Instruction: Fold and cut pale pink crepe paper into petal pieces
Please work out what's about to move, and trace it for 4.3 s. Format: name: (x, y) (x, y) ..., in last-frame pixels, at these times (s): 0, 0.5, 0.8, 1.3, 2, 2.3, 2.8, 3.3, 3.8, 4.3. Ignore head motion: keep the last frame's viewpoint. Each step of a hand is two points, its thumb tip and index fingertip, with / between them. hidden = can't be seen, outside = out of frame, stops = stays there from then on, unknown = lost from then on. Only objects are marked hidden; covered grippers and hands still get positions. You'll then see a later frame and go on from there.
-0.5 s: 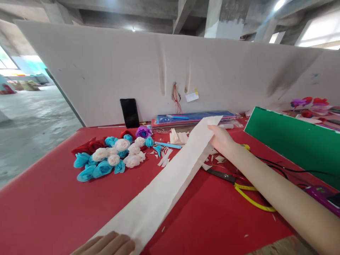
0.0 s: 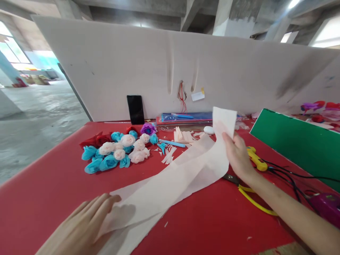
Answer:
pale pink crepe paper strip: (178, 177) (162, 191) (157, 196) (151, 194) (164, 184) (166, 183) (158, 190) (150, 188) (156, 180) (168, 184)
right hand: (221, 136)/(215, 132) (166, 206)/(152, 189) (172, 200)/(155, 184) (158, 195)/(144, 177) (141, 201)/(131, 181) (139, 202)/(131, 181) (171, 168)/(172, 144) (188, 164)/(182, 156) (189, 168)/(171, 189) (215, 165)/(207, 163)

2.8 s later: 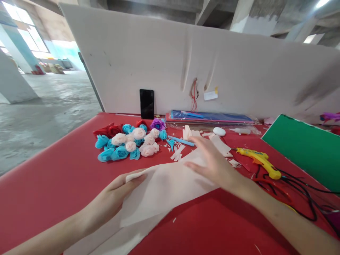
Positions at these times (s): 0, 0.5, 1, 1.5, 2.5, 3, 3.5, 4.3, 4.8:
pale pink crepe paper strip: (167, 186) (162, 183) (167, 176) (179, 181) (184, 188) (173, 213) (171, 213) (163, 209) (164, 210)
left hand: (152, 176)/(156, 172) (144, 164)/(149, 157) (144, 143)/(138, 133) (145, 164)/(146, 156) (146, 179)/(152, 179) (186, 177)/(184, 180) (190, 179)/(179, 180) (183, 168)/(174, 172) (182, 164)/(177, 167)
right hand: (184, 166)/(185, 142) (202, 163)/(192, 155) (203, 167)/(183, 186) (231, 168)/(220, 165) (234, 165)/(236, 167) (189, 179)/(192, 176) (186, 179)/(190, 175) (191, 164)/(189, 166) (181, 165)/(181, 167)

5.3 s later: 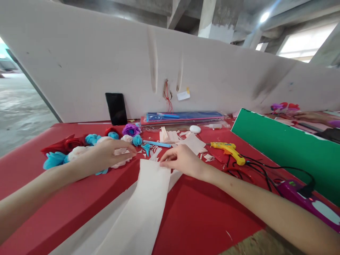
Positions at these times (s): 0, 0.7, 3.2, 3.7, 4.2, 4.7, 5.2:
pale pink crepe paper strip: (141, 212) (139, 220) (163, 135) stops
pale pink crepe paper strip: (113, 211) (113, 211) (153, 184) (164, 169) (168, 183) (155, 198) (145, 197)
left hand: (139, 159)/(138, 159) (148, 175)/(146, 182) unknown
right hand: (157, 167)/(156, 169) (148, 183)/(151, 173) (184, 152)/(180, 145) (204, 128)/(200, 122) (213, 163)/(211, 146) (189, 211)/(176, 190) (170, 231)/(159, 211)

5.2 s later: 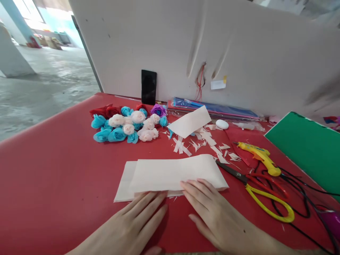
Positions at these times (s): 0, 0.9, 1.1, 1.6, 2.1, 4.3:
pale pink crepe paper strip: (170, 175) (171, 175) (169, 175) (167, 175) (170, 175) (175, 190)
left hand: (156, 248)/(168, 207) (163, 246)/(168, 208) (162, 239)/(166, 209) (155, 231)/(163, 206) (151, 230)/(168, 216) unknown
right hand: (190, 212)/(180, 191) (185, 225)/(170, 196) (185, 225)/(171, 192) (182, 223)/(170, 190) (184, 226)/(169, 193) (209, 216)/(203, 188)

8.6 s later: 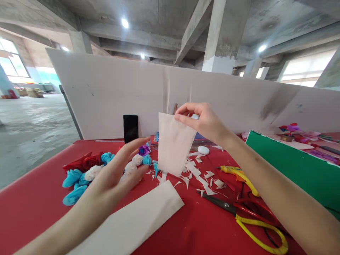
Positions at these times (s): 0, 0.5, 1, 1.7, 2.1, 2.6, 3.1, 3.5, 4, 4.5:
pale pink crepe paper strip: (174, 144) (174, 188) (169, 185) (161, 171) (171, 158) (164, 160) (158, 155) (182, 193) (188, 201) (180, 209)
left hand: (147, 166)/(148, 146) (167, 137)/(168, 148) (157, 139)/(165, 142) (154, 157)/(159, 158) (152, 145)/(164, 142) (146, 145)/(153, 142) (142, 141)/(149, 139) (183, 188)/(188, 192) unknown
right hand: (175, 117)/(176, 122) (164, 126)/(165, 131) (161, 133)/(164, 136) (159, 182)/(155, 183) (134, 209)/(131, 198) (167, 170)/(163, 176) (192, 156)/(189, 150) (187, 152)/(180, 162) (193, 147)/(194, 151) (184, 154)/(187, 160)

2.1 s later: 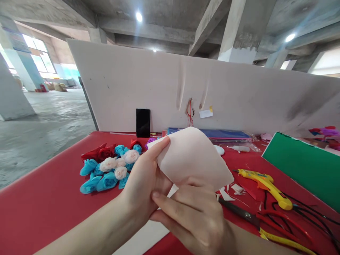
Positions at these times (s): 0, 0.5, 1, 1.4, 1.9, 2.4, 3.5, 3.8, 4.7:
pale pink crepe paper strip: (191, 157) (181, 159) (175, 152) (203, 199) (207, 207) (197, 214) (173, 217) (171, 203) (171, 225)
left hand: (170, 140)/(183, 139) (162, 140)/(170, 138) (158, 136)/(165, 134) (207, 195)/(209, 198) unknown
right hand: (153, 215)/(148, 200) (189, 172)/(184, 178) (210, 156)/(206, 149) (209, 151)/(198, 162) (212, 146)/(214, 151) (201, 153)/(204, 160) (185, 186)/(184, 188) (181, 193)/(177, 194) (191, 208)/(188, 213)

